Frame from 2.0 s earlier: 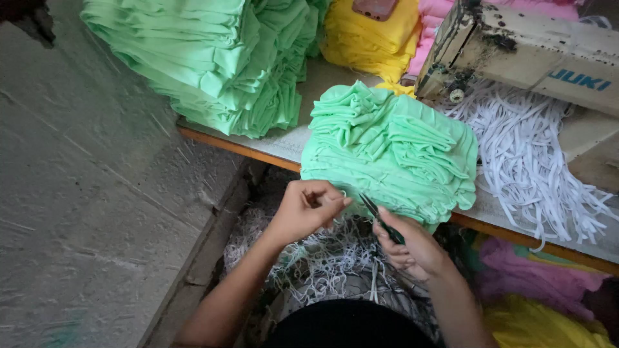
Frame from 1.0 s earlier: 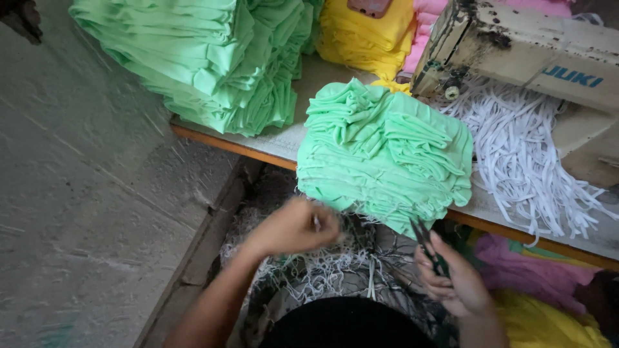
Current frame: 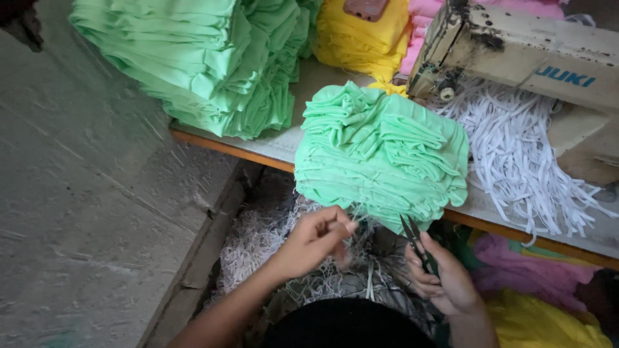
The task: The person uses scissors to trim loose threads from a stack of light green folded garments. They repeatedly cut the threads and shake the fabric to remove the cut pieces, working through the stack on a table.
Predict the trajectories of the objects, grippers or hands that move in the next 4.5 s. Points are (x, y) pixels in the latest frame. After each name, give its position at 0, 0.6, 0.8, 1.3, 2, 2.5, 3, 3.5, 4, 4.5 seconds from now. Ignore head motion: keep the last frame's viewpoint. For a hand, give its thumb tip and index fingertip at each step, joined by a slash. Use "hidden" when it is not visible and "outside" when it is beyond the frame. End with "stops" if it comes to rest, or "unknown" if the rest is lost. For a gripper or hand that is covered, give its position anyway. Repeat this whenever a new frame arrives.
dark green thread snips: (420, 247) (429, 237) (428, 210) (435, 214) (433, 203) (432, 207) (413, 228) (394, 227) (391, 220) (402, 227)
left hand: (351, 224)/(347, 241) (386, 226)/(380, 197) (389, 210)/(389, 209) (284, 319)/(283, 323) (394, 205)/(384, 199) (369, 208)/(367, 207) (366, 241)/(353, 246) (344, 329)/(311, 327) (342, 344)/(317, 337) (365, 194)/(358, 194)
right hand: (423, 233)/(416, 265) (428, 226)/(418, 252) (430, 192)/(421, 236) (438, 202)/(409, 212) (437, 173)/(435, 230) (437, 193)/(409, 202) (417, 216)/(395, 236) (393, 214)/(382, 238) (389, 209)/(382, 232) (403, 214)/(392, 240)

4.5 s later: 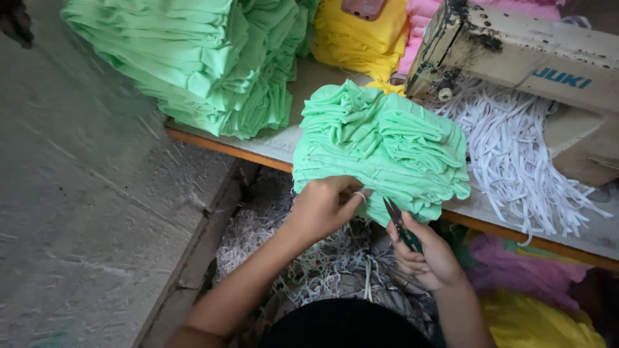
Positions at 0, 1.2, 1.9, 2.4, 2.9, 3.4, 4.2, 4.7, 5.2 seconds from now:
dark green thread snips: (402, 227) (395, 225) (383, 226) (411, 236) (414, 238) (414, 213) (421, 216) (427, 206) (410, 220)
left hand: (366, 194)/(359, 194) (357, 202)/(366, 199) (348, 214)/(356, 215) (383, 191)/(380, 175) (387, 182)/(386, 174) (370, 204)/(370, 204) (381, 195)/(376, 181) (378, 200)/(380, 198) (380, 199)/(381, 197)
right hand: (404, 214)/(392, 240) (397, 211)/(388, 236) (382, 214)/(377, 238) (411, 224)/(402, 248) (415, 226)/(403, 251) (416, 185)/(411, 237) (423, 194)/(399, 221) (433, 192)/(402, 188) (409, 208)/(399, 236)

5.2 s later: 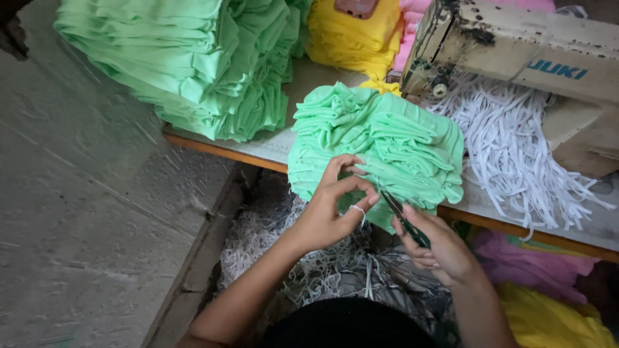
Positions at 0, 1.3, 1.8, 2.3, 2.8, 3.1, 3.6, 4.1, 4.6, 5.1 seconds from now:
dark green thread snips: (405, 219) (401, 208) (404, 183) (406, 179) (404, 182) (404, 184) (405, 185) (406, 185) (389, 216) (403, 217)
left hand: (373, 199)/(374, 197) (352, 272)/(365, 261) (339, 211)/(339, 211) (343, 219)/(333, 238) (346, 220)/(333, 206) (368, 196)/(368, 209) (352, 199)/(353, 203) (343, 229)/(340, 248) (332, 234)/(330, 217) (360, 221)/(360, 224)
right hand: (404, 207)/(395, 235) (403, 190)/(390, 220) (406, 170)/(390, 190) (406, 166)/(392, 184) (406, 168)/(392, 188) (406, 171)/(391, 191) (406, 172)/(392, 192) (406, 172)/(392, 192) (368, 214)/(372, 206) (377, 217)/(380, 215)

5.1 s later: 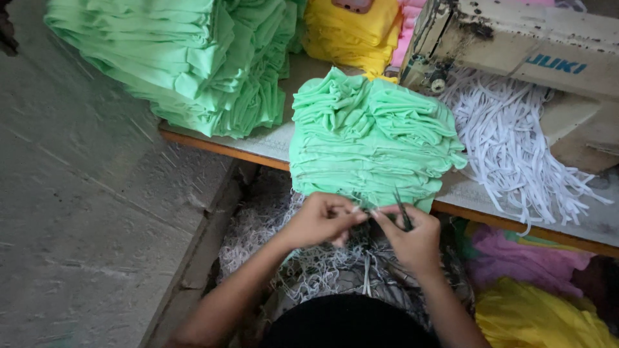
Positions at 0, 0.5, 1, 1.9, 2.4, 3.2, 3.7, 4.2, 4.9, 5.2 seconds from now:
dark green thread snips: (403, 213) (383, 224) (380, 227) (394, 229) (384, 223) (380, 222) (378, 219) (374, 227) (387, 227) (382, 230)
left hand: (361, 217)/(361, 220) (357, 209)/(361, 213) (351, 214)/(356, 213) (369, 202)/(359, 211) (353, 207)/(349, 214) (341, 219)/(335, 229) (345, 225)/(342, 230) (341, 235)/(340, 240) (351, 207)/(339, 207) (333, 216)/(332, 233)
right hand: (377, 212)/(381, 211) (360, 226)/(363, 227) (379, 216)/(374, 239) (393, 215)/(387, 242) (382, 210)/(380, 236) (376, 212)/(378, 234) (371, 204)/(372, 229) (368, 210)/(369, 236) (385, 214)/(384, 239) (376, 214)/(375, 239)

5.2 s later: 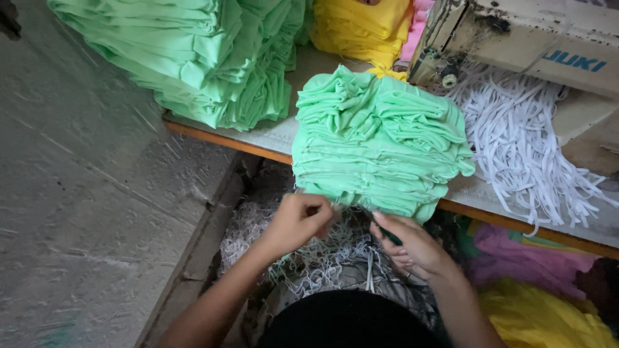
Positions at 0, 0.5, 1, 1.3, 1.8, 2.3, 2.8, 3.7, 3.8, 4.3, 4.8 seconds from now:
dark green thread snips: (383, 227) (381, 226) (380, 226) (364, 216) (372, 202) (376, 204) (369, 208) (373, 228) (370, 226) (367, 223) (366, 228)
left hand: (334, 212)/(332, 229) (306, 242)/(288, 237) (333, 203)/(333, 211) (329, 223)/(325, 228) (329, 236)/(326, 242) (334, 230)/(327, 235) (334, 227)/(327, 232) (336, 248)/(329, 248) (337, 249)/(329, 250) (311, 170)/(297, 169) (296, 216)/(297, 218)
right hand: (377, 211)/(376, 236) (376, 211)/(376, 234) (375, 210)/(372, 235) (362, 202)/(359, 229) (368, 187)/(368, 211) (372, 188)/(372, 215) (367, 194)/(369, 222) (369, 210)/(369, 236) (365, 211)/(365, 235) (367, 208)/(367, 232) (355, 210)/(358, 236)

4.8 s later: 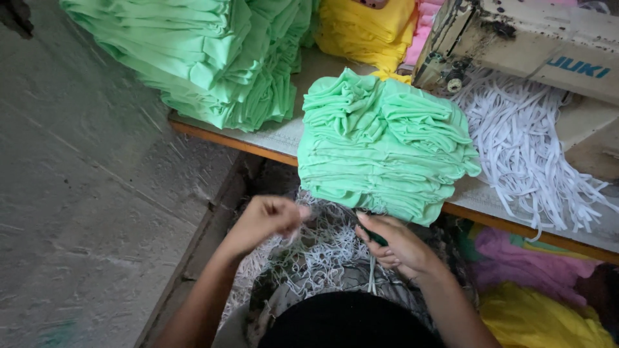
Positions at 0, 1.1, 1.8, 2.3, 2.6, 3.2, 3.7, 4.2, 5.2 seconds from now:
dark green thread snips: (370, 230) (338, 209) (338, 218) (414, 207) (392, 161) (390, 160) (389, 158) (368, 194) (371, 194)
small stack of light green garments: (386, 146) (386, 146) (386, 146) (384, 143) (383, 122) (377, 125) stops
left hand: (302, 217)/(302, 219) (311, 198)/(311, 201) (314, 218)/(316, 216) (336, 183)/(322, 196) (343, 138)/(337, 159) (364, 227)/(358, 237) (362, 174)/(358, 167) (336, 181)/(338, 184) (344, 193)/(346, 196)
right hand: (360, 212)/(362, 238) (336, 195)/(338, 221) (334, 205)/(337, 231) (416, 214)/(408, 202) (390, 163)/(386, 156) (390, 161)/(382, 161) (393, 163)/(381, 164) (371, 180)/(356, 203) (372, 179)/(362, 202)

